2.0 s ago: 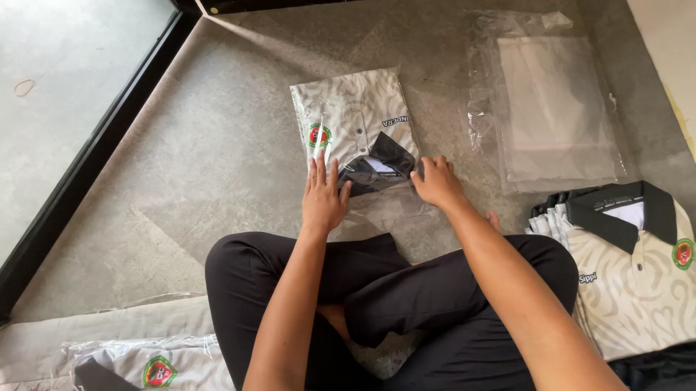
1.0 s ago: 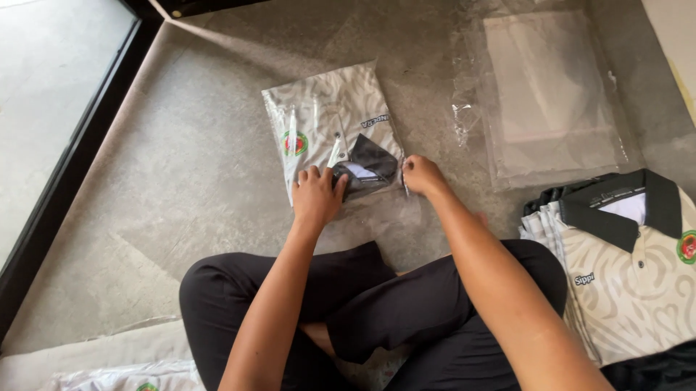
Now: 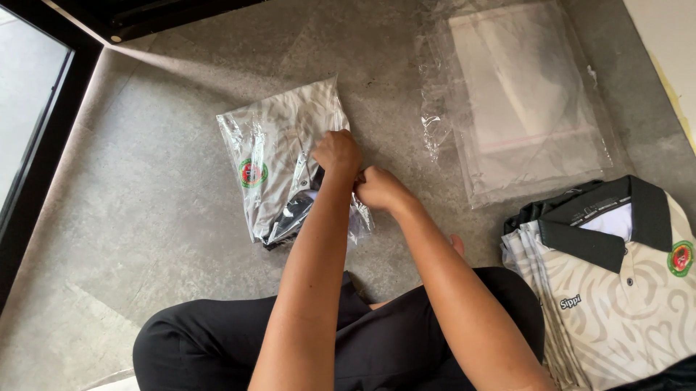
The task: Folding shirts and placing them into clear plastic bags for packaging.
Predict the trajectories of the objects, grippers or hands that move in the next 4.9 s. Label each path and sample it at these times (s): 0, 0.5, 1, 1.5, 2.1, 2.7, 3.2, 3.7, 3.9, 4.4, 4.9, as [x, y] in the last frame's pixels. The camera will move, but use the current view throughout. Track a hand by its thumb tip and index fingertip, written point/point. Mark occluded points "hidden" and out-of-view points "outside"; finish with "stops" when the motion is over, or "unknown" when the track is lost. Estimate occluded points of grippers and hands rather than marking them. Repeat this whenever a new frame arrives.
folded polo shirt in clear plastic bag: [288, 161] [311, 158] [351, 159] [259, 187] [254, 187] [287, 167] [286, 173] [281, 174] [277, 185] [277, 182] [275, 178]
left hand: [344, 149]/[340, 146] [363, 149]/[359, 145] [363, 136]/[364, 136] [199, 187]/[198, 178] [200, 212]/[199, 210] [233, 194]/[228, 184] [273, 232]/[264, 225] [298, 249]/[306, 238] [298, 244]/[293, 243] [302, 248]/[294, 257] [296, 246]/[288, 255]
right hand: [356, 189]/[361, 194] [380, 162]/[382, 165] [391, 158]/[396, 159] [384, 168]/[389, 167] [318, 218]/[324, 202] [361, 179]/[366, 175] [361, 199]/[370, 200] [333, 274]/[334, 266] [303, 308]/[299, 269] [321, 258]/[315, 221] [313, 259]/[325, 214]

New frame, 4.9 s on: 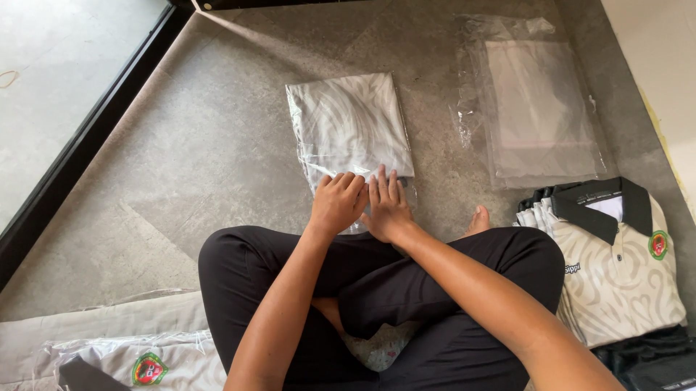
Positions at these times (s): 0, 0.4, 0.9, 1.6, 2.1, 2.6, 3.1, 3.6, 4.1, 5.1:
left hand: [367, 183]/[358, 191] [370, 191]/[363, 190] [369, 193]/[363, 192] [368, 196]/[364, 192] [365, 194]/[361, 187] [365, 192]/[372, 174] [368, 213]/[358, 208] [355, 202]/[350, 191] [356, 205]/[350, 194] [361, 224]/[364, 203]
right hand: [361, 215]/[375, 178] [365, 218]/[381, 184] [356, 205]/[345, 172] [326, 188]/[325, 158] [321, 183]/[322, 154] [344, 205]/[347, 187] [399, 172]/[401, 175] [394, 191]/[392, 182] [394, 190]/[392, 184] [388, 191]/[388, 181]

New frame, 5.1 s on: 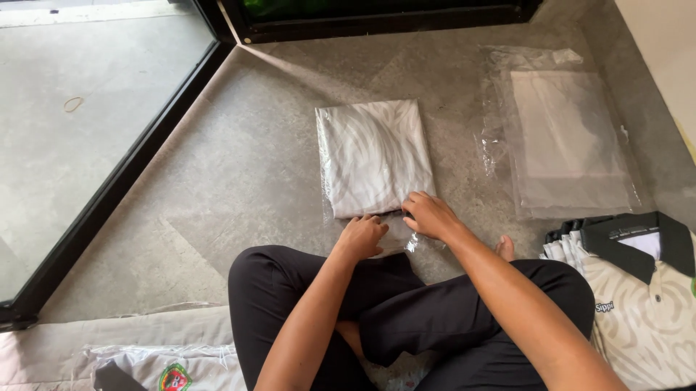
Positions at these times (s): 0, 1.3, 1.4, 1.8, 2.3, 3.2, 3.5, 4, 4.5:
left hand: [378, 251]/[382, 230] [391, 232]/[379, 222] [394, 247]/[379, 223] [367, 247]/[372, 224] [356, 233]/[359, 223] [335, 222]/[338, 223] [333, 217]/[335, 215] [335, 215]/[335, 215] [338, 231]/[335, 225]
right hand: [407, 220]/[407, 210] [406, 228]/[402, 223] [406, 227]/[402, 224] [403, 225]/[402, 224] [403, 223]/[403, 226] [404, 233]/[401, 223] [419, 229]/[410, 217] [425, 237]/[422, 220] [429, 219]/[424, 220]

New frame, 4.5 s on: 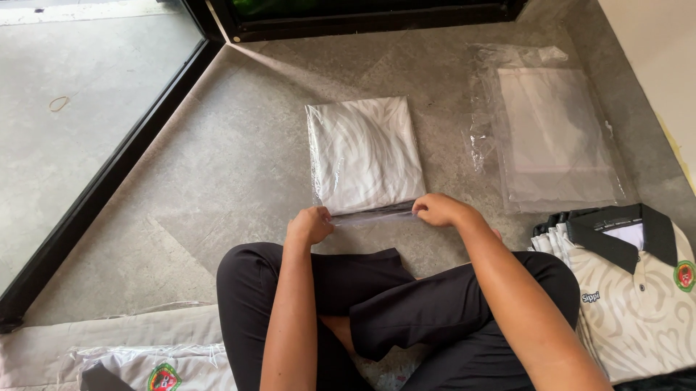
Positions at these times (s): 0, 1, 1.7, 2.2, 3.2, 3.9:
left hand: [331, 227]/[329, 222] [322, 209]/[315, 214] [323, 228]/[321, 220] [316, 211]/[317, 214] [317, 216]/[315, 218] [316, 211]/[315, 214]
right hand: [421, 215]/[417, 216] [427, 219]/[428, 208] [427, 212]/[427, 214] [428, 203]/[427, 206] [428, 197]/[426, 201] [423, 175]/[423, 162]

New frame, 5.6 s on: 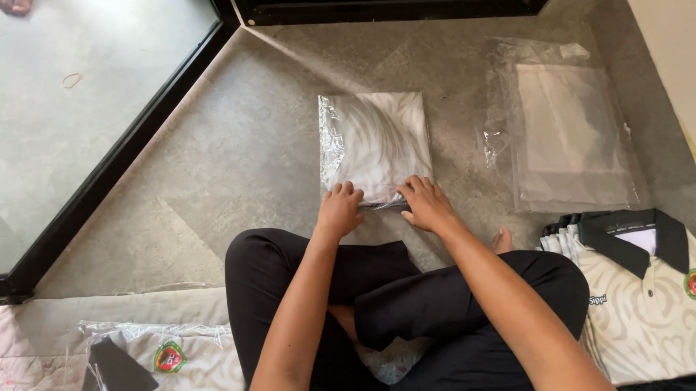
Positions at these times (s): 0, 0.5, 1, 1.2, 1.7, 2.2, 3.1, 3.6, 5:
folded polo shirt in clear plastic bag: [375, 150] [376, 148] [377, 147] [376, 144] [378, 142] [387, 149] [380, 157] [394, 163] [392, 163]
left hand: [359, 218]/[357, 200] [353, 213]/[349, 190] [359, 203]/[347, 193] [361, 195]/[345, 191] [360, 199]/[341, 188] [351, 184]/[339, 176] [342, 166]/[332, 176] [347, 169]/[331, 175] [345, 172]/[336, 170]
right hand: [405, 214]/[402, 191] [418, 211]/[414, 183] [421, 207]/[416, 184] [420, 199]/[418, 181] [424, 186]/[428, 171] [430, 168]/[447, 162] [426, 191]/[431, 170] [435, 162]/[441, 156] [434, 168]/[441, 156]

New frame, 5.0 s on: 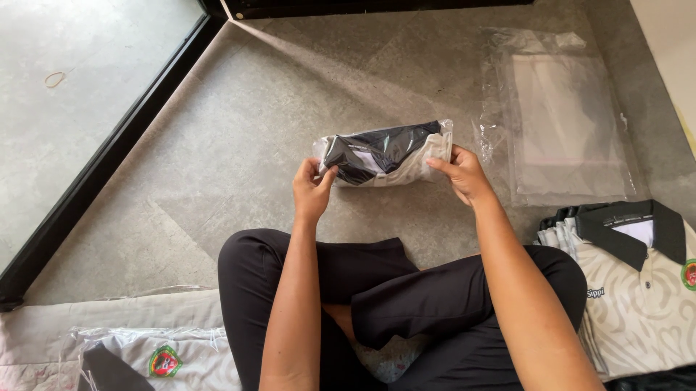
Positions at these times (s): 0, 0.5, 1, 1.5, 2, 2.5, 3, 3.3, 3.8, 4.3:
folded polo shirt in clear plastic bag: [385, 157] [389, 168] [393, 201] [390, 183] [386, 183] [380, 180] [374, 179] stops
left hand: [337, 168]/[327, 166] [337, 167]/[327, 167] [336, 167]/[331, 169] [337, 158]/[313, 149] [344, 196]/[330, 184] [368, 177]/[343, 155] [370, 163]/[344, 136] stops
right hand: [427, 161]/[434, 149] [429, 157]/[435, 148] [437, 167]/[435, 170] [443, 143]/[454, 148] [427, 175]/[436, 172] [394, 173]/[409, 150] [383, 164]/[399, 135] [383, 164]/[396, 136] [381, 164]/[393, 139] [378, 166]/[391, 140]

